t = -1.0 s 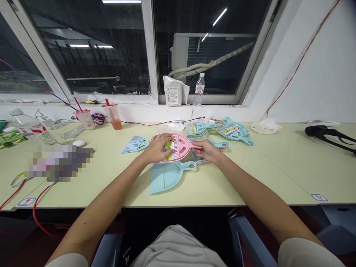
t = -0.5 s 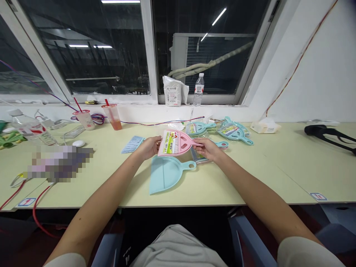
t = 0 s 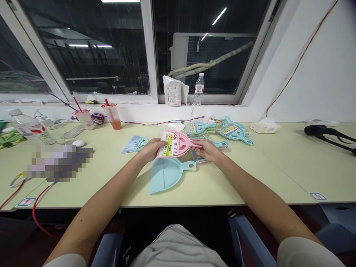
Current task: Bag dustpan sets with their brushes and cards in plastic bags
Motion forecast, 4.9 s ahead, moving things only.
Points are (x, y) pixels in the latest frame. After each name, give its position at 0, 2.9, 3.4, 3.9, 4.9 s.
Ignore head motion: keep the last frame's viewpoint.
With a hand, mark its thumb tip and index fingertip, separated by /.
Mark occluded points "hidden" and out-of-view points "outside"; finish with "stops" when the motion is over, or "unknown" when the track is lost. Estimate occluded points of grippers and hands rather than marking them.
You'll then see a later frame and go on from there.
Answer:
pink dustpan set with brush and card: (177, 145) hidden hidden (167, 137) (173, 139)
clear plastic bag: hidden (192, 127) (187, 132) (188, 136) (186, 143)
right hand: (191, 142)/(191, 143) (201, 120)/(202, 116) (197, 127)/(199, 124) (198, 133)/(205, 130) (194, 140)/(193, 131)

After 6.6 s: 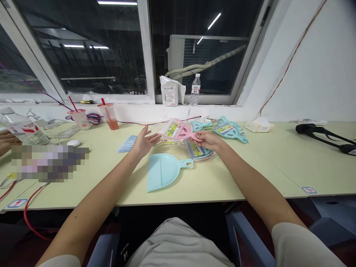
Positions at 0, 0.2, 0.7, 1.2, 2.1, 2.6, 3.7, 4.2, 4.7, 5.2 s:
pink dustpan set with brush and card: (178, 131) (174, 132) (173, 148) (177, 152) (180, 150) (187, 150) (184, 148) (183, 149) (182, 152) (182, 159)
clear plastic bag: (178, 133) (174, 134) (173, 150) (177, 153) (180, 151) (187, 151) (184, 150) (183, 151) (182, 153) (182, 159)
left hand: (149, 126)/(152, 130) (158, 128)/(158, 130) (161, 137)/(158, 134) (163, 136)/(160, 135) (164, 137)/(162, 137) (168, 142)/(170, 143) (168, 137)/(165, 141) (168, 138)/(162, 142) (168, 139)/(163, 143) (169, 142)/(164, 146)
right hand: (194, 137)/(191, 136) (187, 141)/(184, 139) (192, 133)/(193, 130) (188, 138)/(187, 135) (190, 140)/(192, 136) (197, 140)/(196, 136) (196, 137)/(195, 135) (195, 137)/(194, 135) (193, 137)/(191, 137) (172, 145)/(168, 148)

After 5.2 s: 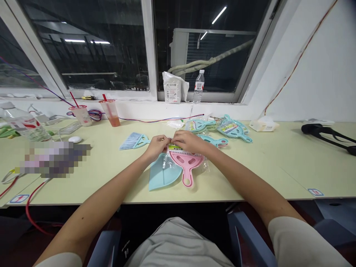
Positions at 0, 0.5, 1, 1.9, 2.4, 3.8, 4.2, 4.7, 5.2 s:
pink dustpan set with brush and card: (185, 157) (185, 157) (182, 153) (179, 144) (173, 129) (205, 143) (206, 142) (207, 142) (210, 141)
clear plastic bag: (185, 158) (185, 158) (182, 154) (179, 146) (174, 131) (205, 145) (206, 145) (206, 145) (210, 143)
left hand: (172, 140)/(167, 144) (172, 139)/(166, 144) (168, 135)/(162, 141) (162, 131)/(158, 137) (157, 128)/(156, 132) (178, 149)/(177, 153) (178, 149)/(177, 153) (179, 153)/(179, 154) (154, 145)/(158, 140)
right hand: (175, 143)/(171, 146) (179, 141)/(176, 147) (190, 139)/(189, 145) (194, 130)/(195, 128) (187, 136)/(196, 136) (221, 141)/(215, 138) (220, 140)/(214, 137) (224, 139)/(215, 131) (183, 166)/(179, 162)

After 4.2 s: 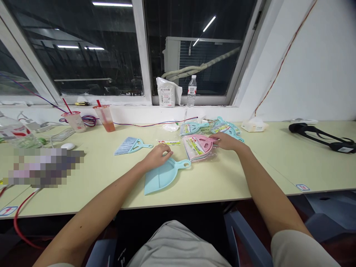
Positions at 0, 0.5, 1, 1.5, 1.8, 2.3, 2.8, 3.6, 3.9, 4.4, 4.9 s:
light blue dustpan: (162, 175) (162, 175) (162, 173) (160, 167) (161, 170) (160, 173) (159, 175) (158, 172) (157, 171) (159, 167) (160, 165)
small light blue brush: (131, 146) (131, 146) (127, 146) (127, 149) (147, 152) (154, 160) (155, 166) (155, 169) (155, 168) (158, 165) (160, 164)
left hand: (173, 152)/(172, 156) (173, 156)/(174, 157) (149, 149)/(154, 144) (148, 146)/(150, 146) (166, 150)/(171, 148) (182, 159)/(184, 156) (180, 162)/(179, 160) (175, 159)/(176, 160) (175, 159)/(176, 160) (162, 144)/(163, 144) (158, 138)/(158, 138)
right hand: (213, 142)/(208, 139) (218, 141)/(209, 133) (179, 169)/(175, 165) (177, 164)/(175, 161) (178, 166)/(174, 146) (183, 164)/(177, 154) (180, 164)/(180, 159) (179, 165)/(178, 164) (180, 164)/(179, 165) (179, 164)/(178, 164) (182, 162)/(180, 163)

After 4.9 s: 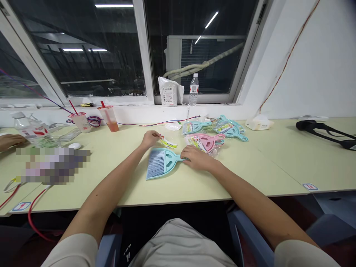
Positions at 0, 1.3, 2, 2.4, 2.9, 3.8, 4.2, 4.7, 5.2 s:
light blue dustpan: (163, 164) (165, 163) (165, 163) (166, 163) (166, 162) (163, 163) (165, 162) (166, 149) (155, 142)
small light blue brush: (162, 162) (165, 162) (167, 161) (167, 160) (167, 160) (165, 161) (166, 159) (167, 148) (156, 141)
yellow-green printed card: (167, 143) (159, 163) (159, 165) (160, 165) (159, 164) (157, 163) (159, 163) (160, 149) (149, 142)
left hand: (160, 137)/(160, 137) (158, 151)/(155, 149) (161, 172)/(163, 158) (161, 173)/(163, 159) (161, 172)/(164, 157) (155, 141)/(153, 145) (153, 145)/(155, 147) (151, 143)/(154, 146) (144, 142)/(147, 141)
right hand: (184, 161)/(183, 161) (185, 160)/(183, 160) (185, 160)/(184, 159) (186, 160)/(184, 160) (186, 160)/(184, 160) (181, 162)/(181, 160) (188, 156)/(180, 157) (187, 149)/(183, 149) (173, 142)/(172, 140)

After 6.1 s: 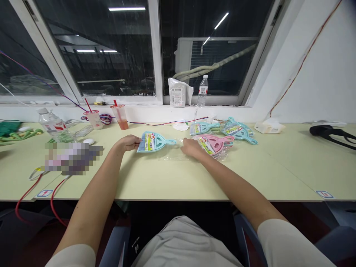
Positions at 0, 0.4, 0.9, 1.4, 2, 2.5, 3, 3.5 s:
light blue dustpan: (152, 143) (152, 143) (152, 142) (151, 141) (151, 140) (151, 140) (155, 141) (162, 140)
small light blue brush: (155, 141) (155, 141) (154, 140) (154, 139) (154, 139) (153, 138) (158, 139) (164, 139)
yellow-green printed card: (149, 142) (149, 141) (149, 140) (149, 139) (149, 139) (148, 138) (153, 139) (159, 139)
clear plastic bag: (171, 152) (171, 152) (171, 152) (172, 150) (171, 150) (181, 144) (187, 136) (185, 138)
left hand: (142, 143)/(145, 140) (143, 143)/(145, 140) (142, 142)/(145, 139) (142, 141)/(145, 138) (141, 141)/(145, 138) (140, 140)/(144, 137) (146, 141)/(149, 139) (151, 141)/(155, 139)
right hand: (182, 149)/(184, 145) (181, 156)/(184, 145) (174, 153)/(184, 143) (182, 147)/(185, 138) (183, 153)/(183, 142) (190, 141)/(187, 130) (200, 133)/(199, 126) (196, 137)/(197, 131)

